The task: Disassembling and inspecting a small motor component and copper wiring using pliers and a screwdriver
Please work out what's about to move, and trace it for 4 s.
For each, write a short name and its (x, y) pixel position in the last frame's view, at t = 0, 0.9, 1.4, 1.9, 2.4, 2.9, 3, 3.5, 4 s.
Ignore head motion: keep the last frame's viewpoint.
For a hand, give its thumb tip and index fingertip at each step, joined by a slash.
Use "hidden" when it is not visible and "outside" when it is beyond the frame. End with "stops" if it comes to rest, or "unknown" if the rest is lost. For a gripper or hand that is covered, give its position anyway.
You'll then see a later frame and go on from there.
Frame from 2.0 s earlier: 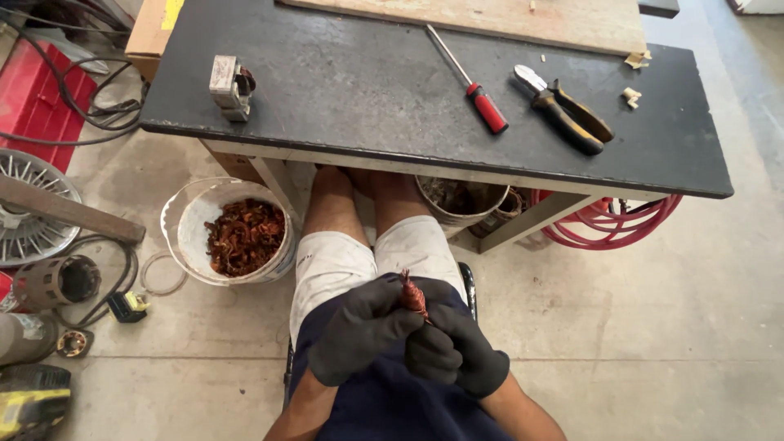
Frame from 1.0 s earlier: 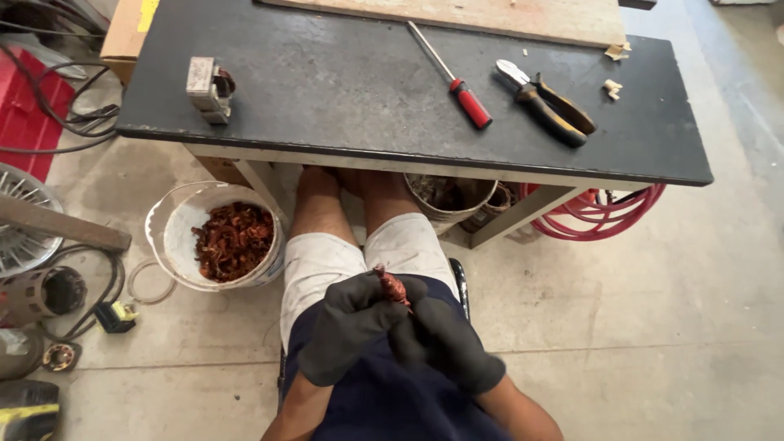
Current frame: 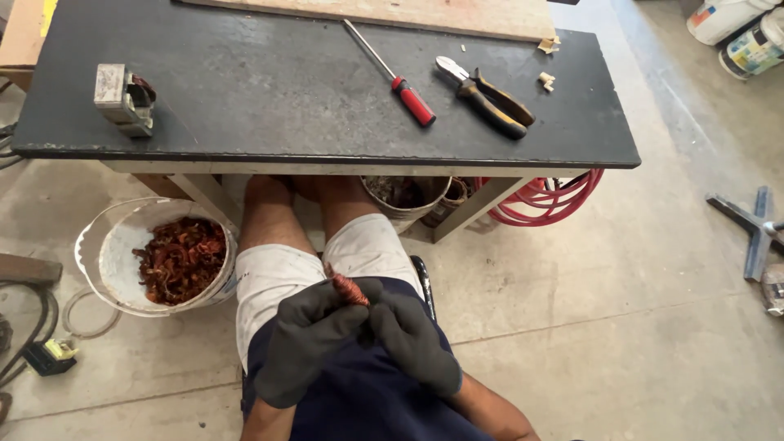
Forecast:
right hand: (369, 308)/(354, 310) (379, 300)/(362, 318) (373, 311)/(350, 309) (366, 315)/(350, 282) (372, 300)/(355, 304) (374, 306)/(352, 281) (379, 300)/(365, 299) stops

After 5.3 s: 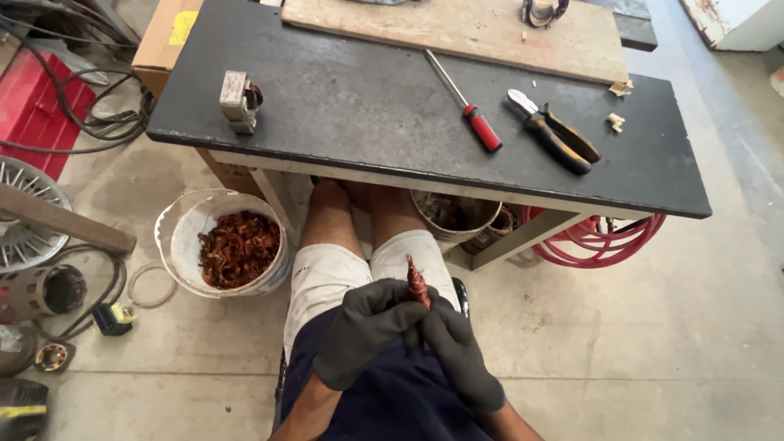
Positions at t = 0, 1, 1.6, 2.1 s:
right hand: (427, 310)/(423, 346) (422, 311)/(413, 291) (425, 311)/(417, 336) (428, 314)/(412, 309)

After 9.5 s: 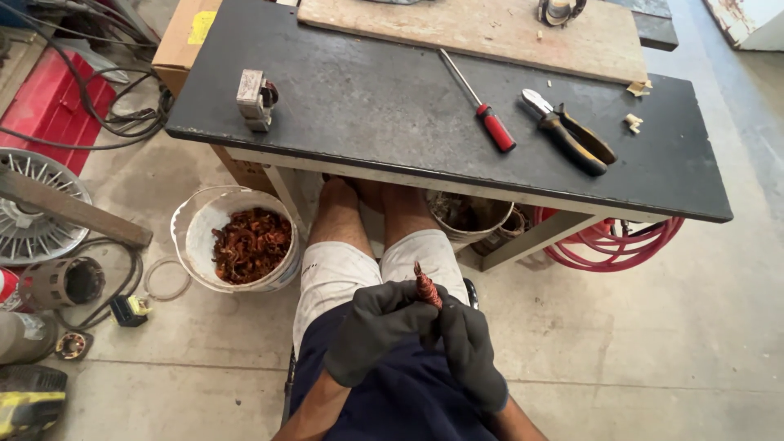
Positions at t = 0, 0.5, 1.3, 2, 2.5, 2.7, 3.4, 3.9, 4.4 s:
wound copper wire bundle: (428, 289) (430, 287) (424, 289) (428, 290) (424, 290) (421, 282) (418, 347) (417, 354) (408, 281)
left hand: (430, 310)/(437, 291) (431, 309)/(438, 290) (429, 308)/(435, 300) (429, 309)/(435, 293) (426, 304)/(431, 291) (429, 301)/(435, 286) (416, 296)/(421, 293) (420, 298)/(416, 287) (391, 196)/(388, 191)
right hand: (447, 306)/(434, 328) (442, 310)/(426, 327) (439, 315)/(429, 303) (442, 305)/(451, 348) (440, 307)/(443, 362) (421, 317)/(428, 328) (456, 352)/(457, 368) (445, 326)/(455, 331) (439, 269)/(458, 266)

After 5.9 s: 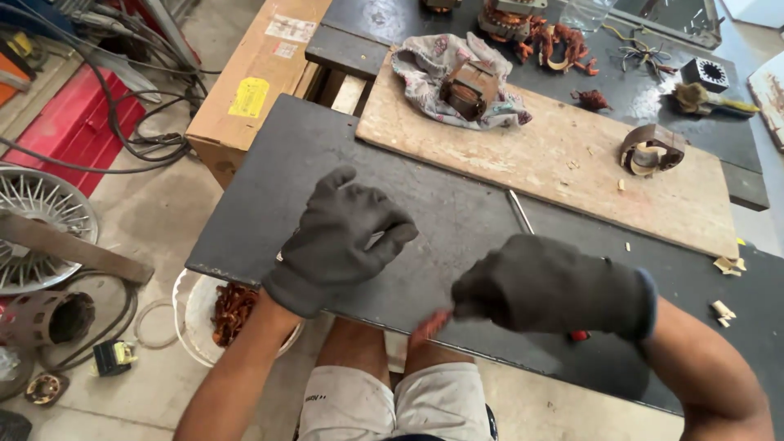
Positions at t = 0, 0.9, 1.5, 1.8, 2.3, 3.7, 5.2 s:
wound copper wire bundle: (431, 326) (422, 177) (400, 238) (381, 203) (413, 235) (459, 286) hidden
small square metal motor stator: (301, 249) (301, 249) (301, 249) (301, 249) hidden (378, 275) (390, 287)
left hand: (413, 232)/(410, 225) (382, 246)/(368, 242) (361, 245)/(356, 230) (335, 252)/(329, 191) (389, 230)/(407, 207) (355, 239)/(394, 218) (377, 260)/(407, 253)
right hand: (464, 304)/(466, 304) (442, 243)/(451, 233) (424, 263)/(447, 260) (410, 236)/(423, 232) (433, 247)/(422, 240) (446, 281)/(434, 272) (402, 327)/(387, 310)

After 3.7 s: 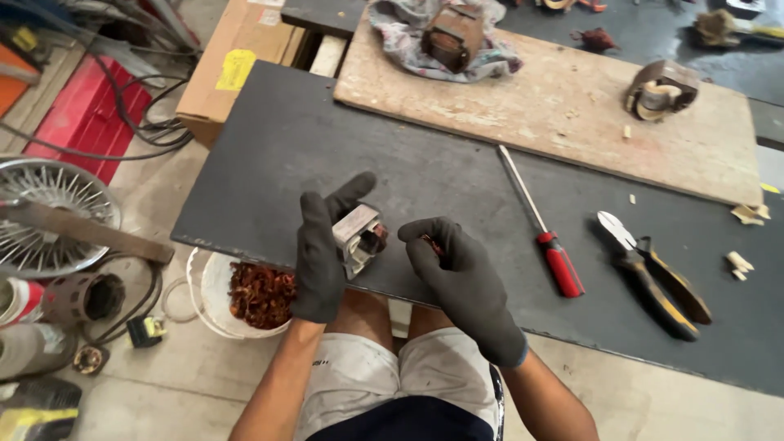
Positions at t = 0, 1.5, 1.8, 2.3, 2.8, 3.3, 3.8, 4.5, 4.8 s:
small square metal motor stator: (360, 239) (364, 244) (363, 246) (341, 239) (355, 241) (376, 233) (370, 242) stops
left hand: (316, 199)/(364, 176) (337, 218)/(374, 211) (353, 212)/(374, 204) (317, 209)/(348, 196) (363, 214)/(360, 198) (367, 217)/(372, 198) (351, 235)/(375, 198) (374, 246)/(386, 220) (376, 249)/(387, 223)
right hand: (417, 237)/(406, 229) (381, 288)/(366, 271) (380, 285)/(383, 284) (427, 305)/(414, 280) (431, 263)/(392, 241) (436, 266)/(411, 237) (421, 260)/(412, 235) (428, 270)/(419, 247) (436, 260)/(429, 237)

